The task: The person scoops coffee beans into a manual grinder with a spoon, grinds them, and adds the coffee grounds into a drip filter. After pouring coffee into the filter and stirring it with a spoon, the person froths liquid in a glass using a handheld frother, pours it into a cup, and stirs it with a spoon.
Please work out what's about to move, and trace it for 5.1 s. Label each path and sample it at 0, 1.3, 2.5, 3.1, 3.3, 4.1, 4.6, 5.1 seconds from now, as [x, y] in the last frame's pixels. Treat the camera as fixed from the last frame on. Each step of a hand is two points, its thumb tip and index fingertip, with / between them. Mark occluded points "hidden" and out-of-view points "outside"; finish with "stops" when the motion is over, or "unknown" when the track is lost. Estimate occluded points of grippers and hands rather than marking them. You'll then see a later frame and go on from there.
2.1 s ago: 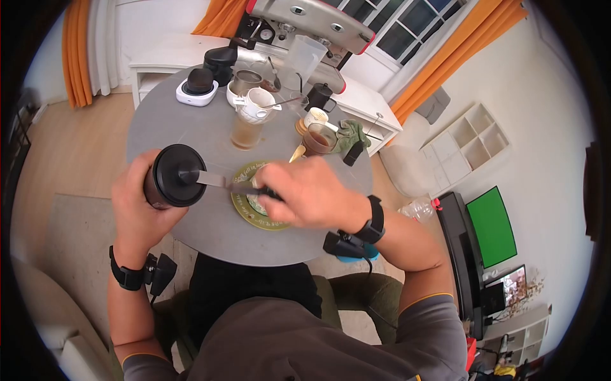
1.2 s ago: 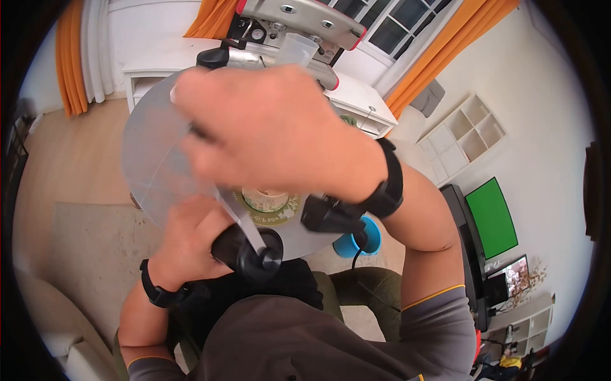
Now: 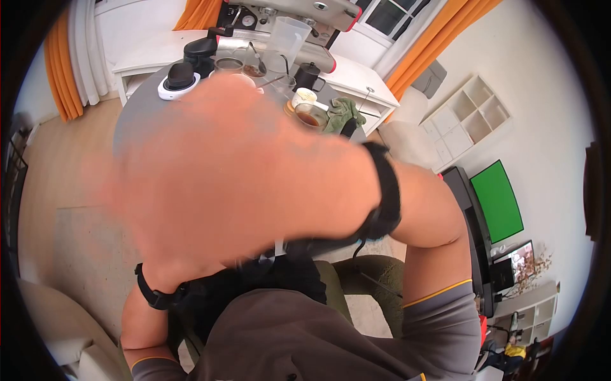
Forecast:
black manual coffee grinder with metal crank: hidden [242, 258] hidden [166, 191] [144, 171] [230, 225] [165, 177] [256, 259]
left hand: [229, 237]/[217, 217] [241, 253]/[234, 222] [243, 246]/[227, 213] [179, 211]/[156, 167] [156, 189]/[137, 153] [231, 243]/[224, 204] [184, 194]/[165, 162] [249, 252]/[242, 224]
right hand: [168, 210]/[161, 178] [185, 181]/[182, 147] [139, 264]/[134, 227] [247, 144]/[257, 127] [242, 225]/[243, 211] [236, 109]/[241, 103] [252, 269]/[255, 264] [162, 218]/[164, 195]

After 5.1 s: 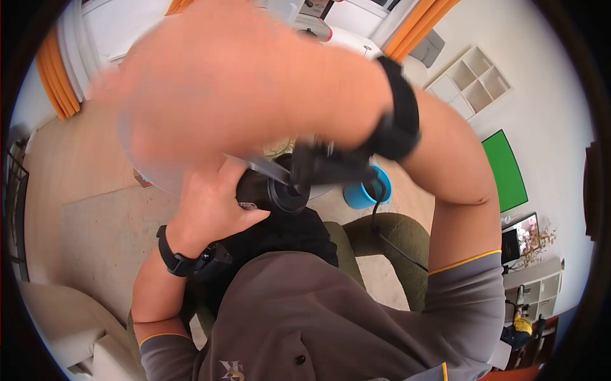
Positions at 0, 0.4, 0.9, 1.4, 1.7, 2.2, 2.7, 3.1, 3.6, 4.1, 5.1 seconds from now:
black manual coffee grinder with metal crank: [269, 189] [191, 121] [187, 125] [183, 129] [165, 128] [163, 127] [160, 127] [167, 96] [177, 64] [247, 61] [215, 29]
left hand: [260, 195]/[253, 160] [202, 143]/[182, 109] [247, 194]/[253, 159] [209, 156]/[211, 128] [187, 131]/[189, 112] [203, 143]/[196, 124] [184, 141]/[183, 96] [189, 111]/[185, 96] [205, 84]/[192, 53] [228, 75]/[224, 39] [206, 53]/[192, 32]
right hand: [176, 135]/[179, 114] [282, 110]/[285, 99] [202, 228]/[202, 211] [266, 55]/[267, 51] [254, 68]/[257, 66] [139, 243]/[155, 203] [252, 38]/[262, 37] [170, 177]/[181, 149] outside outside [161, 93]/[158, 73]

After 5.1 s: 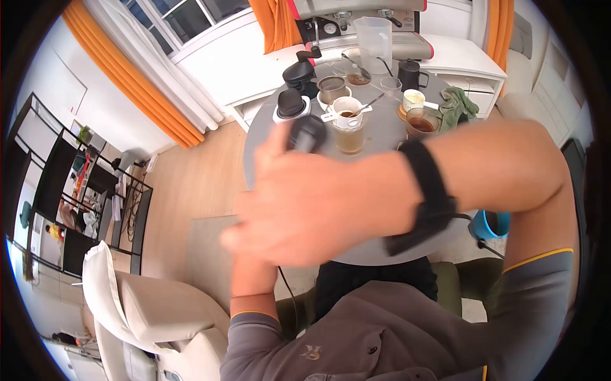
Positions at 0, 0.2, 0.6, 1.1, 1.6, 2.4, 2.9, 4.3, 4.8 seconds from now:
black manual coffee grinder with metal crank: [305, 135] [295, 170] [338, 141] [308, 119] [297, 117] [306, 130] [311, 136] [337, 152] [288, 155]
left hand: [307, 149]/[288, 127] [310, 175]/[293, 152] [335, 156]/[317, 135] [323, 134]/[305, 114] [313, 136]/[294, 113] [356, 174]/[345, 149] [325, 149]/[309, 129] [335, 171]/[326, 152] [312, 164]/[297, 147]
right hand: [273, 224]/[266, 203] [261, 92]/[259, 79] [282, 219]/[285, 205] [357, 206]/[358, 192] [373, 168]/[377, 150] [293, 201]/[295, 186] [346, 208]/[344, 197] [288, 220]/[287, 209] [350, 200]/[348, 189]

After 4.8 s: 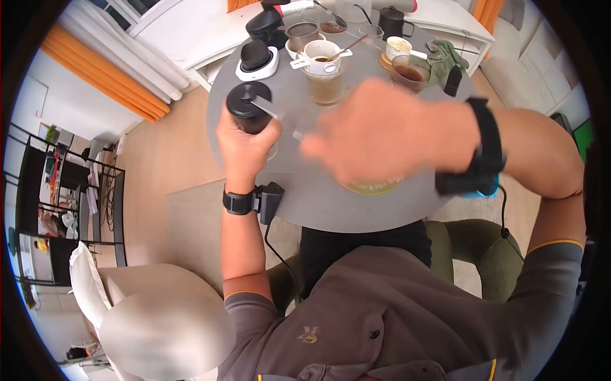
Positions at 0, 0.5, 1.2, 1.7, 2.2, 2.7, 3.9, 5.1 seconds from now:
black manual coffee grinder with metal crank: [250, 110] [236, 145] [242, 178] [303, 221] [385, 274] [375, 255] [353, 182] [429, 271]
left hand: [282, 118]/[262, 99] [279, 149]/[252, 125] [288, 185]/[261, 155] [388, 239]/[382, 201] [402, 247]/[382, 209] [398, 252]/[382, 219] [375, 192]/[349, 148] [422, 260]/[427, 229]
right hand: [334, 160]/[330, 146] [285, 64]/[279, 50] [271, 82]/[266, 63] [298, 304]/[292, 291] [399, 347]/[402, 341] [479, 243]/[488, 234] [466, 179]/[478, 165] [365, 262]/[368, 245]

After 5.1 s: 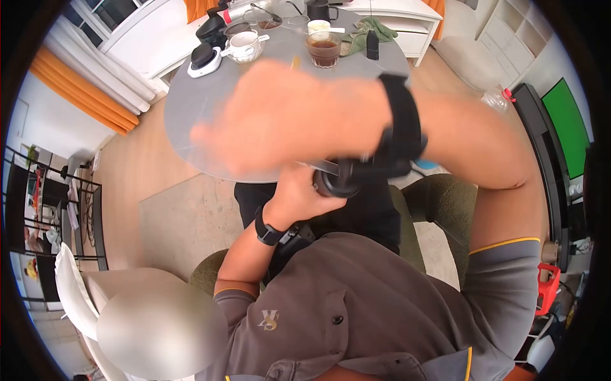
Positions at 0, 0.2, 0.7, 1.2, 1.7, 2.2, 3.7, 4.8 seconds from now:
black manual coffee grinder with metal crank: [331, 181] [267, 156] [275, 146] [283, 137] [252, 144] [352, 197] [338, 191] [253, 133]
left hand: [340, 188]/[330, 151] [296, 169]/[274, 137] [338, 194]/[335, 161] [294, 154]/[280, 122] [281, 157]/[260, 131] [343, 202]/[341, 168] [336, 205]/[332, 171] [274, 147]/[254, 129]
right hand: [240, 152]/[235, 132] [314, 85]/[314, 72] [257, 191]/[268, 169] [316, 235]/[323, 221] [336, 112]/[338, 95] [282, 150]/[281, 128] [282, 127]/[284, 107] [325, 196]/[325, 181]

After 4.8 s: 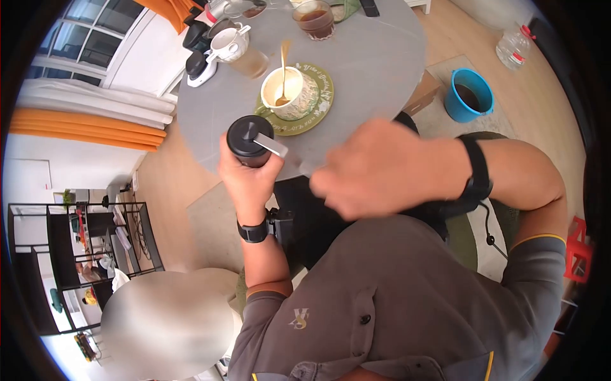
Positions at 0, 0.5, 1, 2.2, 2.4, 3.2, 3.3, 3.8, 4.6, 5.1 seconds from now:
black manual coffee grinder with metal crank: [250, 142] [328, 181] [248, 137] [303, 154] [319, 180] [309, 174] [286, 177] [319, 152] [300, 142] [259, 159]
left hand: [282, 146]/[255, 132] [346, 194]/[322, 155] [281, 136]/[264, 125] [321, 159]/[295, 137] [334, 181]/[314, 149] [314, 181]/[297, 149] [301, 182]/[270, 148] [317, 163]/[301, 130] [304, 152]/[286, 125] [284, 161]/[250, 134]
right hand: [340, 197]/[337, 179] [194, 143]/[193, 121] [324, 209]/[324, 198] [284, 270]/[279, 252] [202, 180]/[198, 162] [208, 134]/[198, 120] [244, 79]/[241, 65] [277, 268]/[286, 246] [298, 248]/[305, 232] [325, 102]/[326, 86]

